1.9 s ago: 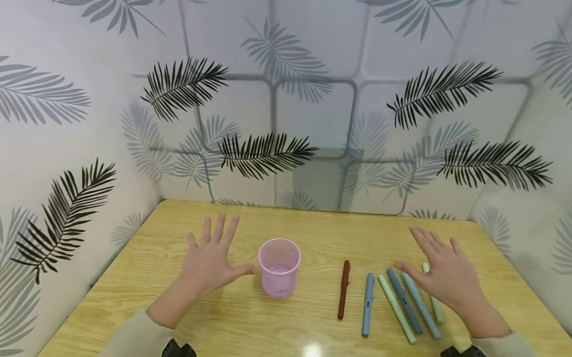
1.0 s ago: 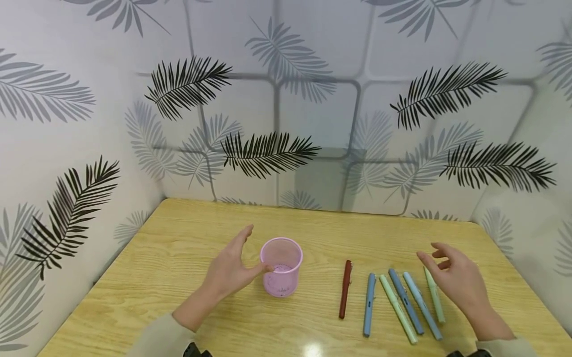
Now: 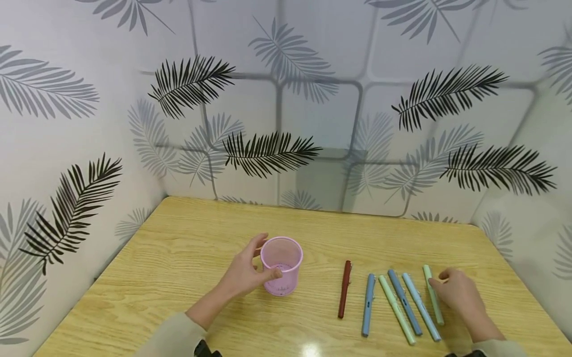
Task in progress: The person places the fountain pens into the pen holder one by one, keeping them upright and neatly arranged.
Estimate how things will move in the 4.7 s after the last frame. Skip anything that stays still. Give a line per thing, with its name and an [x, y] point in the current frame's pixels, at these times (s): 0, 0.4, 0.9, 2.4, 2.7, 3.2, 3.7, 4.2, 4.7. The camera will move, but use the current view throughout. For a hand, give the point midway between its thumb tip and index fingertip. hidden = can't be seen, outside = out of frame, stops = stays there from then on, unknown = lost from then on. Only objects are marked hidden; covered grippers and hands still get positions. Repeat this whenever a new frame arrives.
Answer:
light green fountain pen: [433, 295] [433, 295] [434, 294] [419, 269] [412, 265] [396, 255] [383, 248] [370, 239] [353, 235]
right hand: [424, 270] [419, 272] [420, 273] [406, 247] [400, 242] [387, 234] [376, 228] [363, 222] [349, 219]

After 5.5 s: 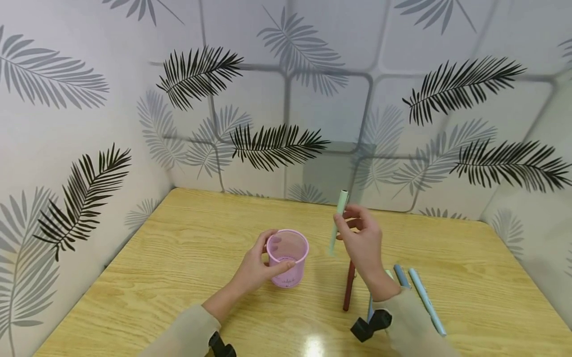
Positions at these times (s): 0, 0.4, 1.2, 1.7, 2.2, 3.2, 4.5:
light green fountain pen: [338, 223] [326, 222] [308, 231] [306, 240] [293, 245] stops
right hand: [335, 210] [326, 209] [309, 219] [308, 228] [312, 230] [331, 238] [366, 252]

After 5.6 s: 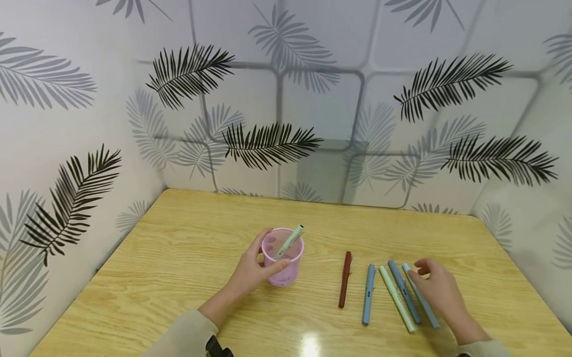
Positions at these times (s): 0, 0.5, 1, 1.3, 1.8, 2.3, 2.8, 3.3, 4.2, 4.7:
light blue fountain pen: [422, 297] [422, 297] [421, 296] [421, 296] [423, 291] [419, 285] [409, 278] [390, 273] [355, 251] [342, 243]
right hand: [402, 260] [407, 271] [404, 272] [404, 272] [405, 267] [403, 260] [395, 254] [378, 250] [351, 233] [339, 228]

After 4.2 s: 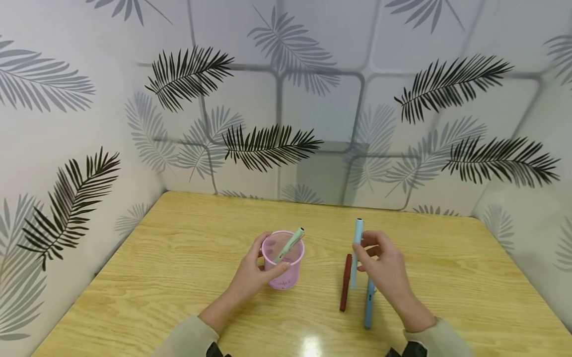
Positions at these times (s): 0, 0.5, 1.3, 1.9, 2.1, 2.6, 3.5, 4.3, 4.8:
light blue fountain pen: [356, 254] [343, 246] [324, 235] [312, 227] [310, 227] [305, 236] [292, 253] stops
right hand: [351, 236] [340, 230] [324, 221] [314, 213] [313, 214] [309, 223] [308, 233] [321, 236] [331, 239]

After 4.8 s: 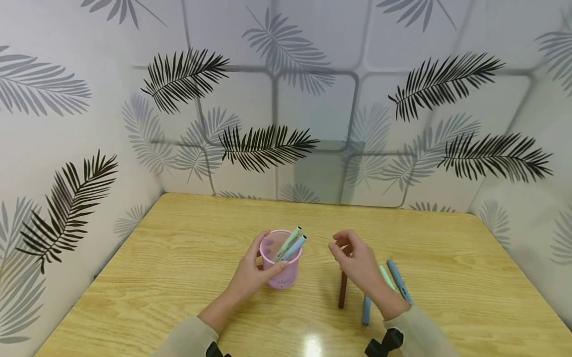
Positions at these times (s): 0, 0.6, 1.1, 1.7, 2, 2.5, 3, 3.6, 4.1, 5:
right hand: [328, 237] [346, 243] [360, 245] [380, 247] [386, 250] [392, 259] [392, 264] [391, 266] [391, 266] [387, 253]

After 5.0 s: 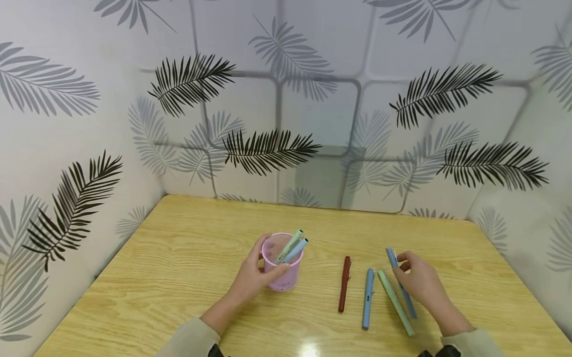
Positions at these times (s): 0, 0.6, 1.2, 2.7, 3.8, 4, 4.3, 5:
dark blue fountain pen: [402, 284] [381, 270] [364, 261] [321, 231] [304, 242] [300, 248] [285, 250] [285, 250]
right hand: [388, 257] [371, 247] [356, 239] [323, 219] [311, 232] [310, 235] [312, 237] [324, 241]

